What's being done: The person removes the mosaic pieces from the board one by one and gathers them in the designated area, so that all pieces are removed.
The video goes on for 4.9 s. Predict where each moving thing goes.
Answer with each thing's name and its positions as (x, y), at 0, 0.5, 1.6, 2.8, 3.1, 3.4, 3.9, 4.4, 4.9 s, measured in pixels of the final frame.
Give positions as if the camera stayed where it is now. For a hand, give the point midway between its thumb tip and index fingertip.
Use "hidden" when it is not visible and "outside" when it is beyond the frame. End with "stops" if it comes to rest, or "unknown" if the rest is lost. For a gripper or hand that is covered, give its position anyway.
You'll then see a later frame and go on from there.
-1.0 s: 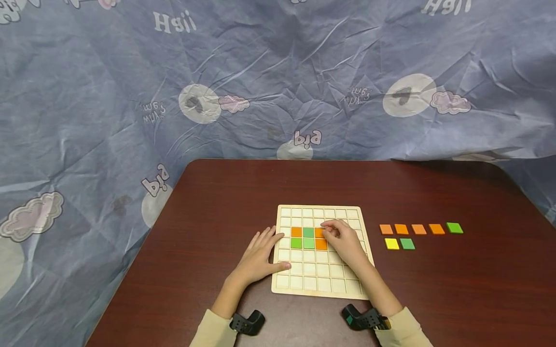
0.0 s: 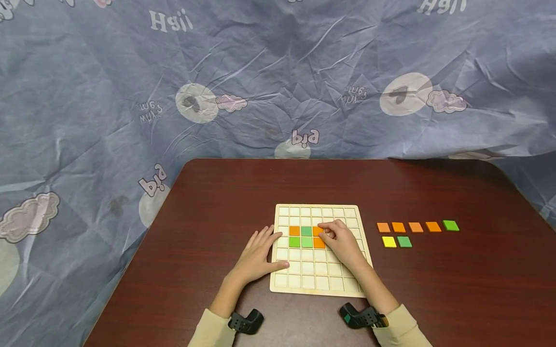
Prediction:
orange square tile: (318, 231) (318, 231) (319, 232) (327, 228) (333, 228) (344, 229) (386, 229) (424, 235) (422, 240)
right hand: (324, 231) (324, 231) (325, 231) (332, 226) (338, 224) (350, 223) (394, 222) (431, 229) (429, 234)

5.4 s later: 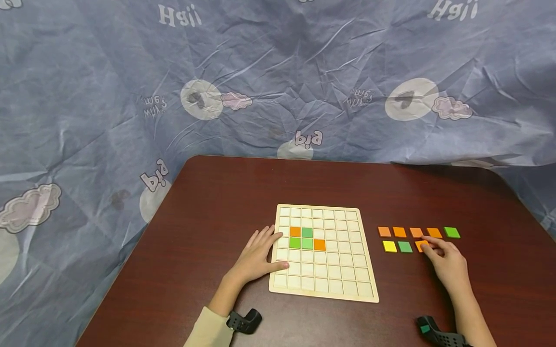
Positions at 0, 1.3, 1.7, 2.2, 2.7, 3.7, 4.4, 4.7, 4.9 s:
right hand: (430, 242) (431, 243) (433, 242) (419, 231) (373, 222) (314, 228) stops

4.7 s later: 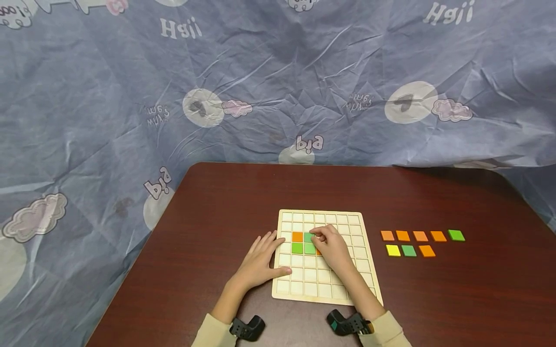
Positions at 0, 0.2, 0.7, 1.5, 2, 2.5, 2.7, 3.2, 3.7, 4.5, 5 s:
mint green square tile: (309, 237) (309, 237) (310, 238) (310, 238) (315, 232) (327, 230) (343, 230) (401, 233) (444, 240) (443, 248) (445, 249)
right hand: (316, 236) (317, 236) (316, 236) (314, 236) (319, 229) (333, 226) (348, 225) (408, 226) (450, 232) (454, 243) (450, 243)

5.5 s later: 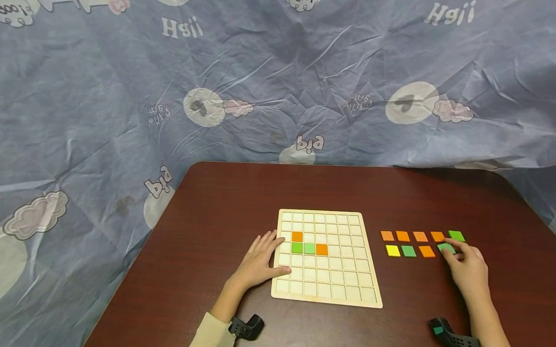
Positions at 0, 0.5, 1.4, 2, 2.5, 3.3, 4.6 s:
right hand: (454, 244) (454, 246) (458, 246) (439, 236) (361, 234) (303, 233) (303, 236)

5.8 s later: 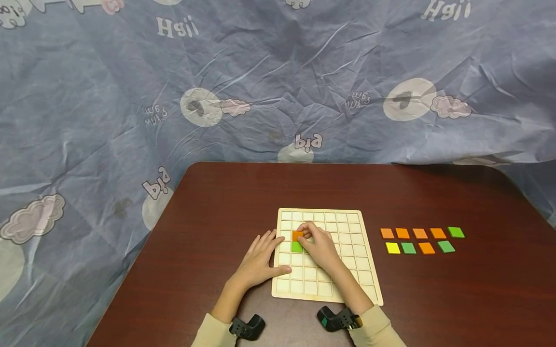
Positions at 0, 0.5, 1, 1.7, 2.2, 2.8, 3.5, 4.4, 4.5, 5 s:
orange square tile: (297, 235) (302, 231) (315, 232) (355, 237) (407, 236) (467, 244) (462, 246) stops
right hand: (304, 235) (308, 229) (321, 229) (362, 232) (414, 232) (469, 238) (470, 241) (471, 242) (471, 242) (476, 241)

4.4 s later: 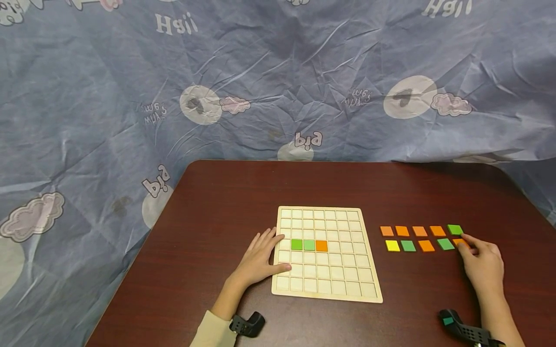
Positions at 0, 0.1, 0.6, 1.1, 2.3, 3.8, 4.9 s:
orange square tile: (321, 246) (321, 246) (321, 246) (321, 246) (321, 246) (322, 246) (354, 251)
right hand: (470, 240) (471, 240) (476, 239) (466, 227) (330, 237) (327, 244) (358, 247)

